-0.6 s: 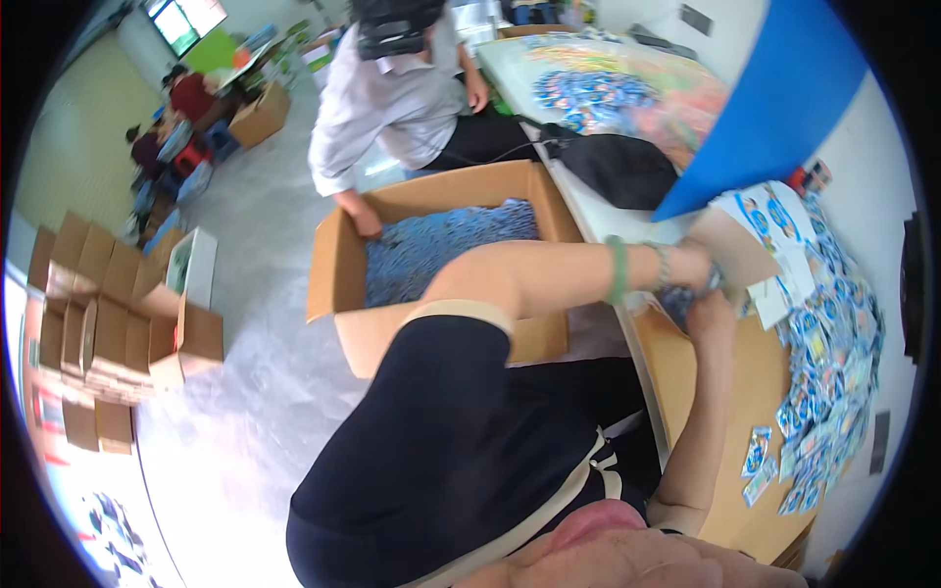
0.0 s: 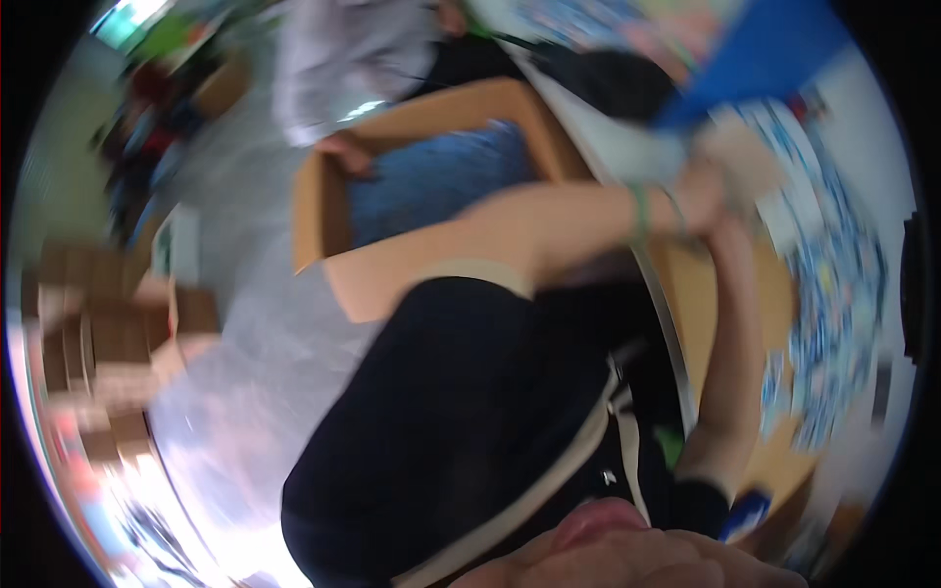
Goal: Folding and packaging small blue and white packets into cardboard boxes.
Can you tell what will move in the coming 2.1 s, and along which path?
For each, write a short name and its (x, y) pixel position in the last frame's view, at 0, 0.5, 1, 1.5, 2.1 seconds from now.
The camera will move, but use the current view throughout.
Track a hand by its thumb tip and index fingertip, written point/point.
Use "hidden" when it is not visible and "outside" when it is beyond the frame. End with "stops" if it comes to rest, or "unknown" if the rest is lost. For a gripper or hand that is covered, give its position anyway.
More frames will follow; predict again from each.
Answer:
small white cardboard box: (723, 188) (688, 196) (696, 196) (690, 199) (691, 186)
left hand: (715, 195)/(708, 180) (674, 215)/(672, 215) (702, 223)/(704, 221) (689, 225)/(691, 223) (663, 223)/(683, 203)
right hand: (686, 211)/(692, 201) (699, 226)/(706, 226) (756, 250)/(755, 246) (721, 317)/(723, 313) (770, 409)/(781, 411)

